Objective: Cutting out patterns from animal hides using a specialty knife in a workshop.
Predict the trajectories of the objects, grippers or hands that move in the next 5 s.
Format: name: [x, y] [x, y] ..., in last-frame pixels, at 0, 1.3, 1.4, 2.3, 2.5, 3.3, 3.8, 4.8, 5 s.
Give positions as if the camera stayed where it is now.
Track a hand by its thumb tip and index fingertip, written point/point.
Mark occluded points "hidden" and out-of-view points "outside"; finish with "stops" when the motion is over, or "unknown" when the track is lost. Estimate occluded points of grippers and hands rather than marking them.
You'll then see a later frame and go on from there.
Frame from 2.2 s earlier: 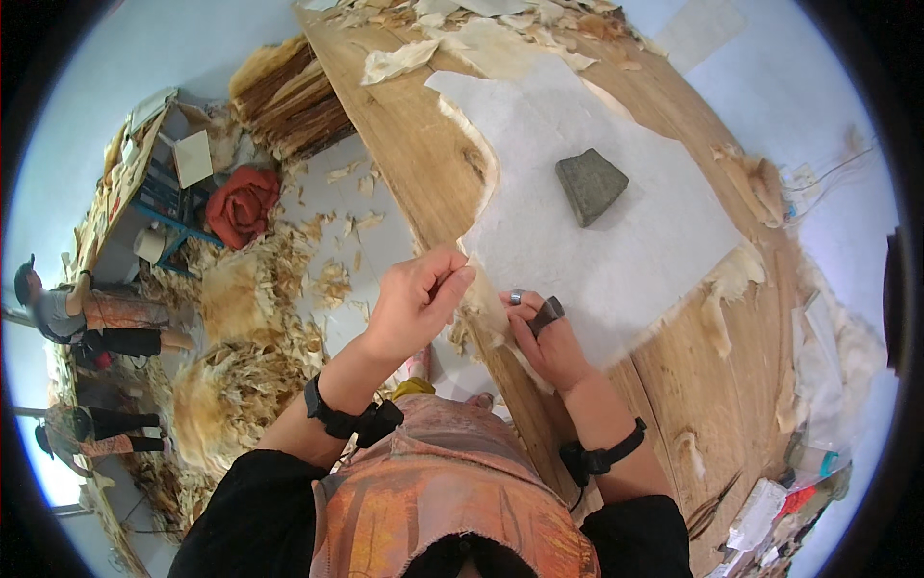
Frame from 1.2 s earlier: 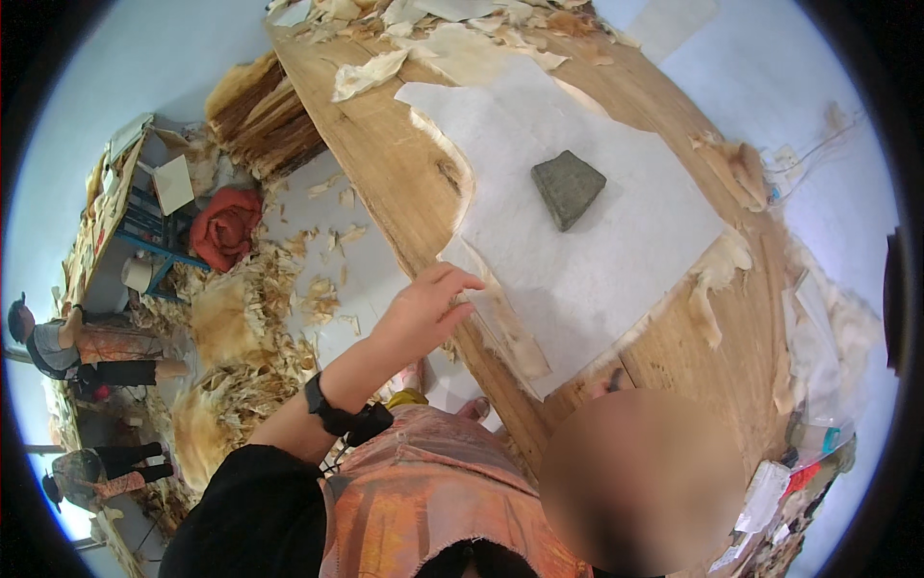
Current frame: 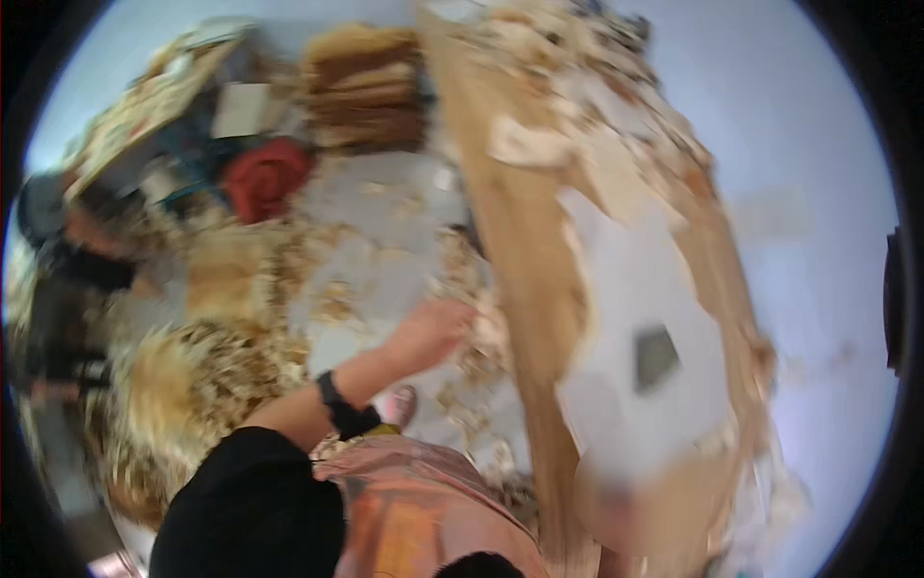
dark metal knife with a flared blade: hidden [607, 509] [609, 510] [586, 468] [597, 467] [608, 383] [598, 375] [585, 434] [596, 451]
white pattern template sheet: [638, 332] [642, 362] [643, 363] [639, 343] [648, 342] stops
small thin hide sliver: hidden hidden hidden hidden hidden [566, 384] [564, 372] [576, 405] [547, 373]
large cream animal hide: [582, 296] [582, 296] [582, 296] [582, 296] [582, 296] [587, 358] [588, 351] [604, 391] [594, 401]
left hand: [457, 339]/[470, 318] [549, 393]/[559, 388] [551, 392]/[561, 387] [553, 387]/[579, 391] [576, 384]/[604, 381] [554, 383]/[542, 385] [552, 382]/[547, 375] [555, 399]/[554, 392] [513, 379]/[523, 374]
right hand: [602, 491]/[612, 481] [596, 507]/[598, 508] [597, 508]/[598, 509] [573, 465]/[575, 466] [588, 462]/[587, 461] [589, 374]/[574, 382] [581, 368]/[569, 369] [566, 434]/[557, 441] [581, 439]/[567, 451]

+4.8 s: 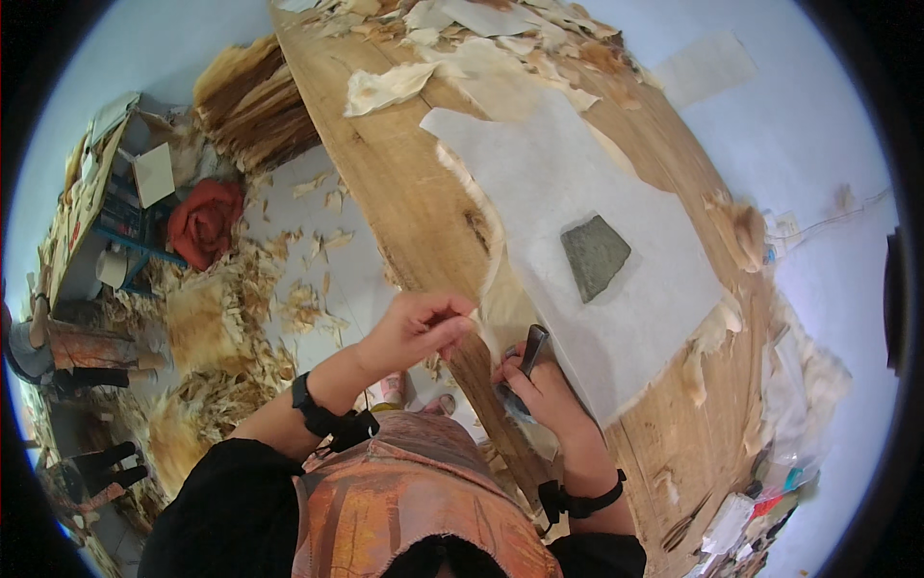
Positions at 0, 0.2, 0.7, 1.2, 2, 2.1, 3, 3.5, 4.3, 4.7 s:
dark metal knife with a flared blade: [527, 361] [545, 378] [600, 359] [596, 361] [604, 375] [604, 375] [604, 375] [604, 375] [601, 362] [612, 354]
white pattern template sheet: [580, 243] [580, 243] [584, 222] [583, 221] [586, 233] [586, 233] [586, 233] [586, 233] [586, 233] [575, 231]
small thin hide sliver: [485, 332] [460, 305] [409, 274] [409, 274] hidden hidden hidden hidden hidden hidden
cream furry hide patch: [387, 87] [387, 87] [387, 87] [396, 83] [449, 226] [471, 233] [445, 337] [469, 353] [478, 359] [476, 365]
large cream animal hide: [507, 306] [516, 322] [536, 353] stops
left hand: [466, 332]/[466, 324] [430, 323]/[440, 314] [336, 257]/[335, 234] [387, 115]/[390, 102] [434, 180]/[448, 195] [456, 182]/[470, 199] [449, 296]/[450, 291] [487, 302]/[492, 292] [461, 345]/[479, 335] [451, 340]/[488, 305]
right hand: [509, 366]/[507, 376] [528, 368]/[520, 385] [591, 364]/[606, 352] [587, 362]/[607, 357] [474, 284]/[479, 277] [493, 307]/[500, 300] [457, 387]/[461, 396] [481, 408]/[474, 429] [585, 387]/[601, 382] [604, 366]/[618, 356]

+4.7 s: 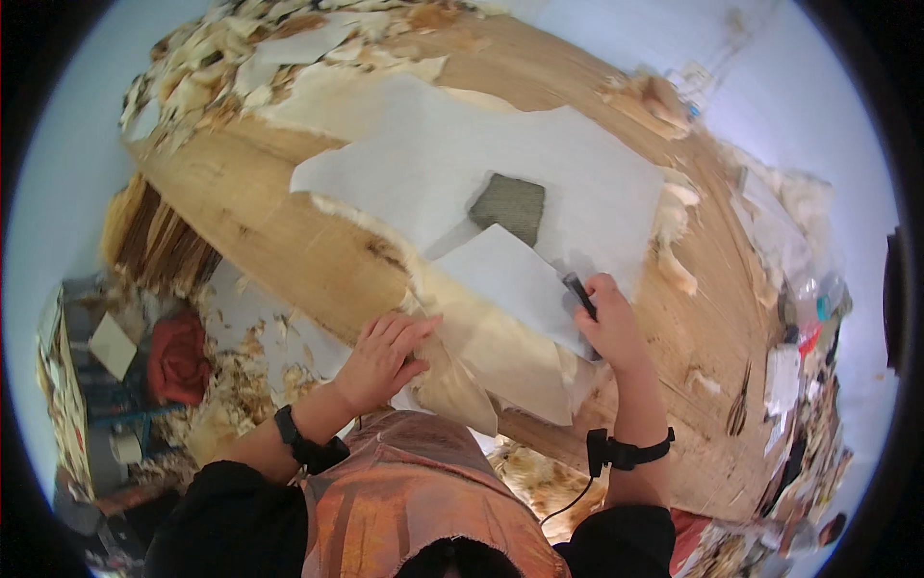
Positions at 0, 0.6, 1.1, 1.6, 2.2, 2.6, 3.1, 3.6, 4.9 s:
dark metal knife with a flared blade: [582, 298] [528, 397] [577, 302] [581, 330] stops
white pattern template sheet: [491, 195] [495, 215] [495, 195] [507, 186] stops
cream furry hide patch: [450, 384] [445, 394] [444, 386] [448, 388] [430, 382] [442, 381] [459, 374] [423, 359] [424, 363]
needle with white thread: hidden hidden hidden hidden hidden hidden [684, 375] [457, 326] [447, 325]
left hand: [423, 367]/[436, 319] [433, 367]/[412, 289] [435, 370]/[421, 296] [426, 370]/[432, 332] [381, 360]/[394, 327] [386, 352]/[399, 336] [425, 323]/[439, 303] [429, 330]/[447, 313] [435, 324]/[440, 313]
right hand: [581, 311]/[591, 295] [542, 411]/[543, 391] [570, 309]/[582, 294] [478, 388]/[489, 383] [761, 400]/[766, 391] [770, 409]/[768, 405] [665, 381]/[669, 375] [438, 339]/[461, 323] [449, 337]/[464, 325]

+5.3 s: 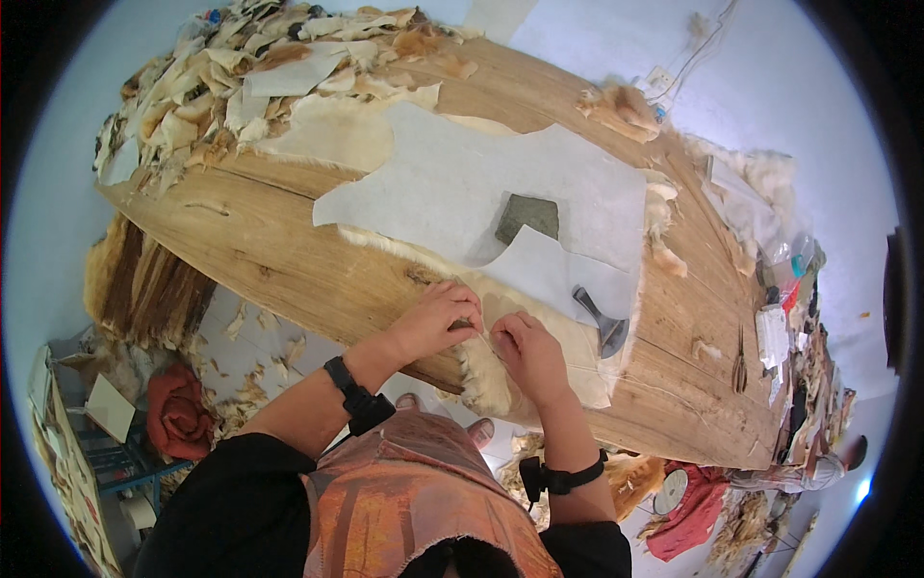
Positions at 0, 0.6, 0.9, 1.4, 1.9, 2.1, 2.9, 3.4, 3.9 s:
needle with white thread: [488, 331] [480, 331] [472, 323] [754, 305] [780, 354] [517, 327] [475, 324] [865, 319] [488, 331]
right hand: [498, 338]/[502, 331] [482, 340]/[489, 320] [483, 341]/[479, 332] [795, 308]/[793, 302] [807, 358]/[797, 347] [525, 338]/[524, 331] [475, 347]/[477, 324] [870, 346]/[877, 336] [503, 335]/[500, 333]

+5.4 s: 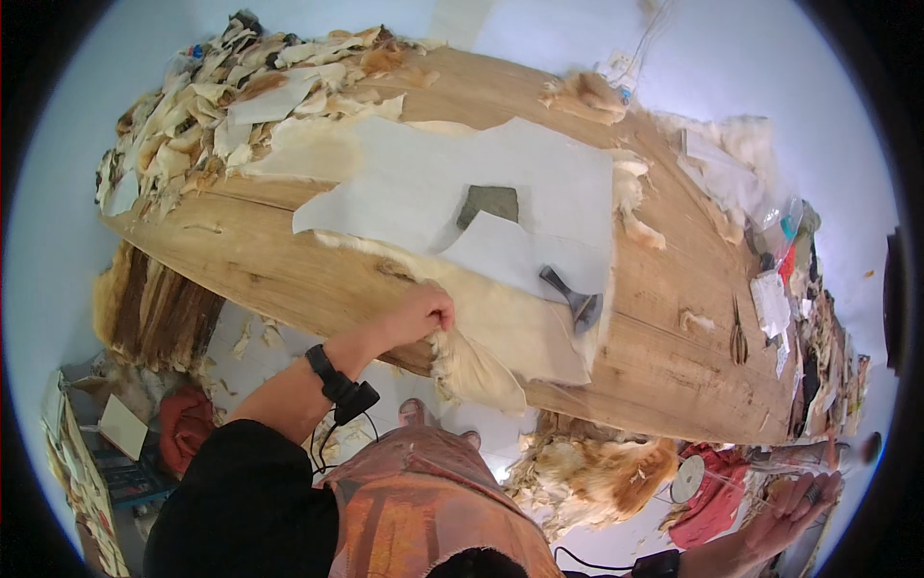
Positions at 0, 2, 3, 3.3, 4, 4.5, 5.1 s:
needle with white thread: hidden [485, 355] [490, 349] [495, 345] [488, 344] [478, 334] [550, 469]
left hand: [436, 323]/[446, 325] [475, 356]/[479, 347] [476, 352]/[476, 347] [478, 352]/[476, 347] [478, 354]/[477, 347] [474, 345]/[473, 336] [470, 353]/[473, 341]
right hand: [825, 498]/[833, 466] [492, 367]/[508, 359] [497, 359]/[505, 358] [507, 344]/[508, 341] [496, 354]/[498, 343] [485, 352]/[482, 347] [558, 460]/[551, 475]

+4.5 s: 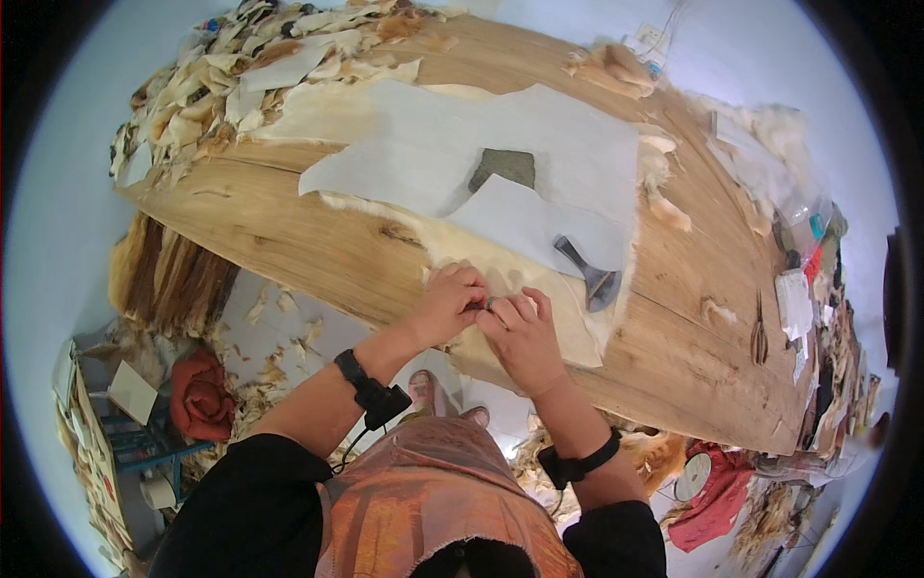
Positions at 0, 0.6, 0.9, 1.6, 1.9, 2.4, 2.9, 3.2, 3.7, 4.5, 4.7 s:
cream furry hide patch: [478, 354] [485, 356] [474, 353] [484, 353] [487, 353] [476, 356] [481, 360] [488, 353] [486, 352] [458, 356] [464, 360]
needle with white thread: [484, 305] [549, 456] [655, 333] [441, 429] [472, 397] [495, 411] [519, 346] [480, 404] [486, 391] [679, 367] [729, 357]
left hand: [481, 317]/[480, 307] [476, 326]/[481, 313] [469, 327]/[480, 312] [482, 334]/[491, 321] [504, 334]/[503, 334] [493, 325]/[492, 317] [501, 355]/[506, 353] [492, 321]/[489, 319] [488, 319]/[488, 314] [449, 340]/[449, 346] [462, 343]/[472, 347]
right hand: [490, 325]/[486, 319] [557, 447]/[549, 463] [620, 372]/[641, 341] [459, 463]/[448, 455] [490, 391]/[486, 387] [504, 417]/[503, 415] [519, 356]/[514, 356] [483, 419]/[480, 417] [493, 399]/[496, 399] [682, 382]/[685, 379] [747, 353]/[750, 343]

